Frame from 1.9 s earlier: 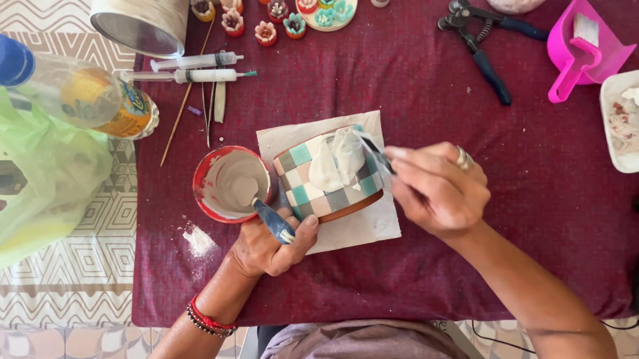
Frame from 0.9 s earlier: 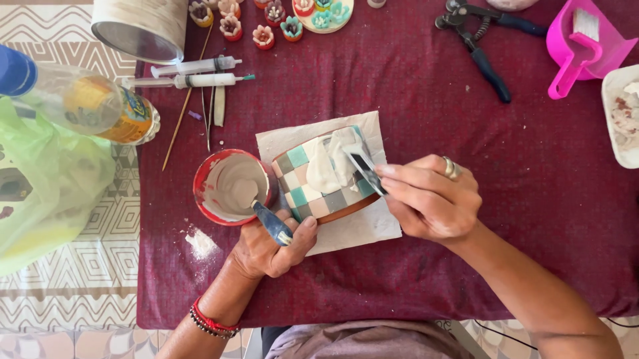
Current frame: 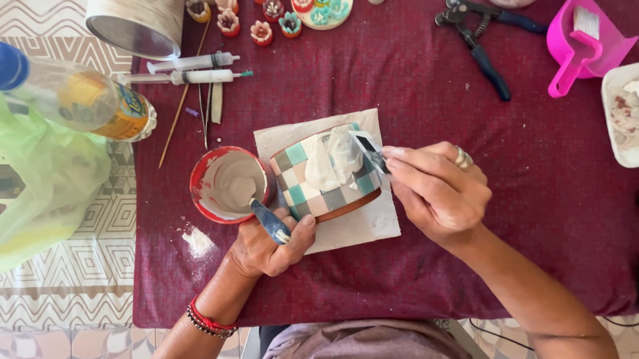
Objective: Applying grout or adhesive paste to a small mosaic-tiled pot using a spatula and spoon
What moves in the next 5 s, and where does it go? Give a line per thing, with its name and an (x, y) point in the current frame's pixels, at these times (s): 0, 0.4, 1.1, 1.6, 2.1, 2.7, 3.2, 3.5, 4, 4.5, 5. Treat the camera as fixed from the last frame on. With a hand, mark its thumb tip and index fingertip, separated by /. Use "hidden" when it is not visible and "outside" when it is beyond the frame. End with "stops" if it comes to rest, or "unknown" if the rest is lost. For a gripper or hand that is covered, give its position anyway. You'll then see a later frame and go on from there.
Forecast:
blue plastic spreader card: (370, 152) (369, 188) (361, 191) (360, 167) (356, 156) (336, 190) (336, 195) (349, 150) (375, 158) (378, 136) (368, 141)
left hand: (309, 228)/(317, 219) (311, 229)/(317, 218) (310, 230)/(316, 218) (309, 227)/(317, 218) (305, 229)/(315, 219) (302, 225)/(316, 215) (305, 221)/(318, 213) stops
right hand: (386, 165)/(385, 169) (391, 207)/(391, 204) (375, 215)/(372, 207) (383, 184)/(373, 182) (378, 160)/(369, 166) (359, 208)/(356, 198) (358, 209)/(354, 204) (368, 165)/(368, 163) (400, 154)/(403, 154) (390, 128)/(401, 112) (381, 126)/(388, 107)

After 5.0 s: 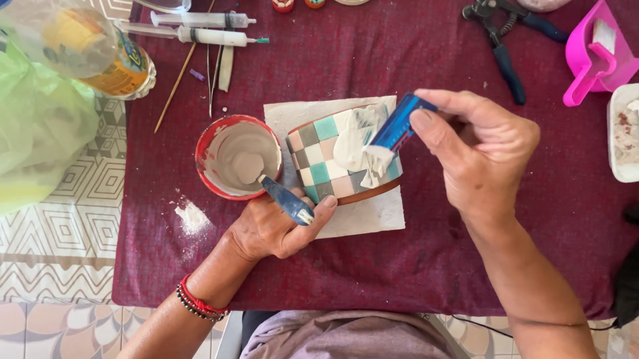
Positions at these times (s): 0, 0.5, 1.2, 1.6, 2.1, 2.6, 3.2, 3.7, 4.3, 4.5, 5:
blue plastic spreader card: (396, 127) (399, 132) (388, 139) (395, 132) (391, 132) (392, 131) (391, 133) (382, 147) (384, 141) (375, 154) (394, 147)
right hand: (413, 112)/(423, 92) (412, 114)/(428, 98) (405, 130)/(427, 117) (413, 118)/(432, 103) (403, 122)/(419, 102) (403, 118)/(418, 98) (401, 120)/(413, 101) (392, 132)/(406, 112) (399, 125)/(415, 115) (386, 141)/(402, 122) (405, 132)/(420, 115)

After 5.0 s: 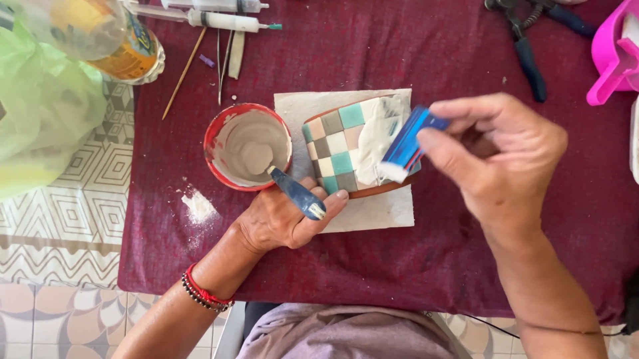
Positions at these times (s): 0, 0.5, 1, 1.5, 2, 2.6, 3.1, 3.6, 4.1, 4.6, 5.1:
mosaic-tiled terracotta pot: (360, 147) (362, 147) (361, 147) (361, 146) (362, 149) (361, 149) (363, 148) (364, 147) (364, 147) (364, 145) (366, 161)
blue plastic spreader card: (410, 143) (410, 149) (411, 147) (404, 150) (403, 141) (409, 110) (424, 103) (410, 132) (439, 101) (451, 90) (418, 125)
red cup of grout: (248, 147) (248, 147) (248, 147) (248, 147) (248, 147) (248, 147) (248, 147) (248, 145) (228, 112) stops
blue-handled spoon: (284, 182) (284, 182) (284, 182) (284, 182) (284, 182) (284, 182) (271, 187) (275, 189) (265, 134) stops
left hand: (328, 197)/(340, 192) (328, 196)/(342, 192) (328, 196)/(340, 192) (327, 196)/(340, 191) (330, 196)/(342, 191) (327, 196)/(341, 192) (341, 199)/(329, 184) (316, 191)/(319, 177) (293, 200)/(300, 129) (344, 193)/(323, 95) (372, 211)/(311, 165)
right hand: (423, 126)/(439, 110) (416, 133)/(432, 113) (416, 131)/(432, 110) (409, 135)/(423, 115) (410, 125)/(429, 104) (421, 90)/(441, 81) (446, 84)/(452, 63) (427, 105)/(432, 84) (462, 81)/(469, 51) (479, 71)/(479, 33) (434, 109)/(439, 92)

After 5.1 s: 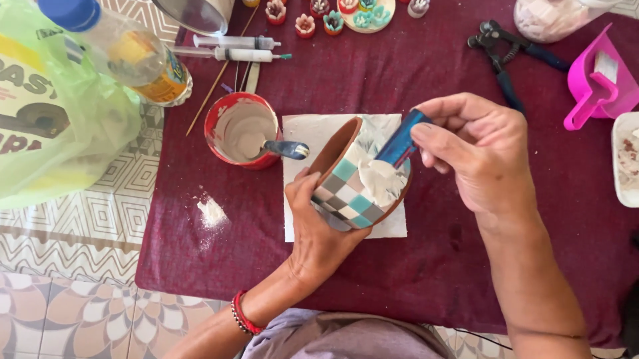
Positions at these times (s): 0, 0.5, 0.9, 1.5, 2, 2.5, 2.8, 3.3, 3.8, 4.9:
blue plastic spreader card: (400, 142) (391, 132) (374, 163) (401, 130) (405, 127) (377, 121) (355, 134) (346, 165) (347, 193) (342, 188)
left hand: (367, 221)/(311, 176) (371, 227)/(319, 190) (368, 222)/(308, 185) (353, 243)/(331, 209) (359, 222)/(353, 213) (366, 219)/(363, 181) (365, 219)/(358, 176) (367, 215)/(356, 182) (363, 213)/(353, 186) (367, 215)/(358, 179)
right hand: (412, 129)/(417, 115) (399, 123)/(408, 107) (380, 150)/(388, 132) (413, 118)/(427, 104) (411, 129)/(443, 100) (378, 120)/(386, 111) (370, 137)/(372, 130) (363, 172)/(364, 161) (361, 208)/(361, 206) (358, 200)/(355, 191)

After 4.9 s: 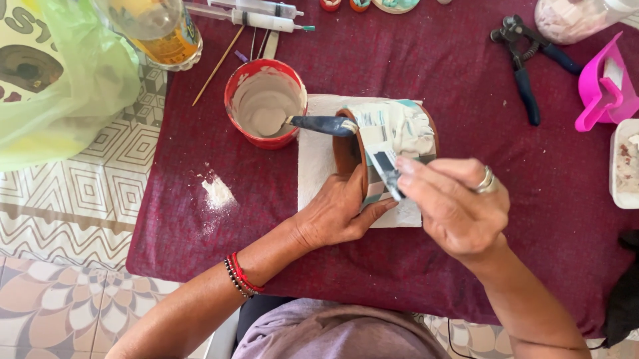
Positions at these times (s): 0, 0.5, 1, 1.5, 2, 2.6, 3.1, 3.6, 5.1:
blue plastic spreader card: (387, 172) (386, 194) (387, 192) (417, 102) (406, 129) (407, 170) (400, 183) (415, 189) (431, 176)
left hand: (390, 204)/(382, 166) (384, 200)/(368, 189) (385, 200)/(368, 190) (386, 205)/(377, 170) (386, 204)/(380, 164) (387, 204)/(381, 166) (398, 196)/(378, 184) (393, 196)/(372, 183) (387, 200)/(377, 170)
right hand: (404, 185)/(401, 176) (401, 212)/(391, 212) (410, 220)/(394, 209) (443, 99)/(436, 102) (426, 125)/(420, 120) (427, 182)/(421, 178) (422, 209)/(401, 198) (443, 219)/(431, 207) (449, 202)/(432, 189)

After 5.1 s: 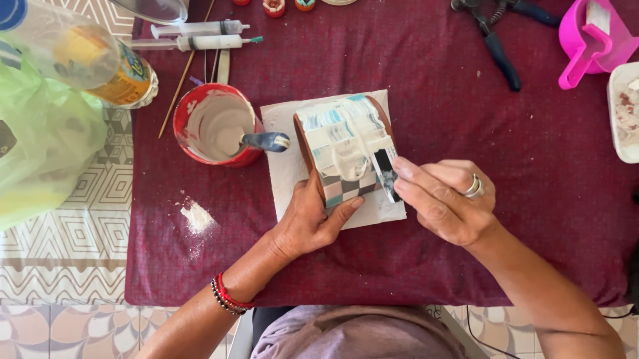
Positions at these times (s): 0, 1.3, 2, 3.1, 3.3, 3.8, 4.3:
blue plastic spreader card: (386, 172) (365, 104) (392, 154) (378, 188) (379, 201) (376, 177) (375, 166)
right hand: (407, 196)/(390, 184) (384, 100)/(378, 98) (419, 154)/(406, 153) (405, 211)/(388, 204) (399, 221)/(385, 221) (395, 205)/(380, 198) (398, 187)/(386, 183)

